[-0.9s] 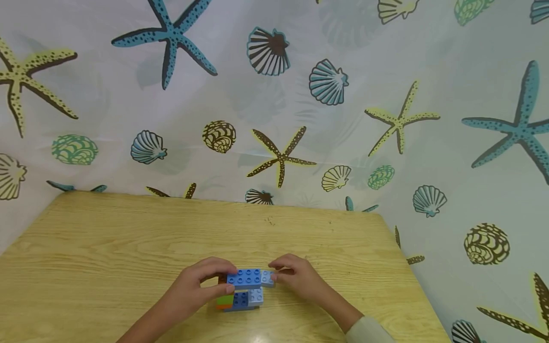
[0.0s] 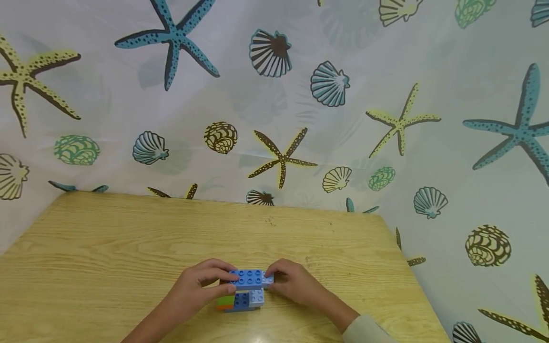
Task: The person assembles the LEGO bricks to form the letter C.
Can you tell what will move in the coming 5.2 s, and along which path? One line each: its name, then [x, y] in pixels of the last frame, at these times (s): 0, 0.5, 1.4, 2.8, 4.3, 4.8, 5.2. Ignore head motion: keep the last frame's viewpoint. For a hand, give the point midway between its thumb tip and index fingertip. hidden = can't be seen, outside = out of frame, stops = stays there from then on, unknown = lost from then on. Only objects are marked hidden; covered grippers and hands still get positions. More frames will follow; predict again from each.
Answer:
left hand: [228, 270] [228, 270] [227, 271] [230, 272] [217, 275] [217, 264] [222, 260]
right hand: [253, 271] [253, 270] [250, 278] [250, 277] [251, 274] [250, 265] [251, 260]

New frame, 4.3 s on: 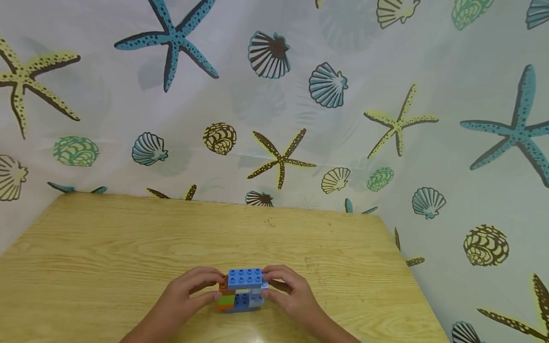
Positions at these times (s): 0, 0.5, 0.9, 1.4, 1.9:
small light blue LEGO brick: [262, 285] [261, 280] [261, 275] stops
left hand: [216, 275] [216, 265] [221, 261] stops
right hand: [250, 274] [249, 265] [250, 260] stops

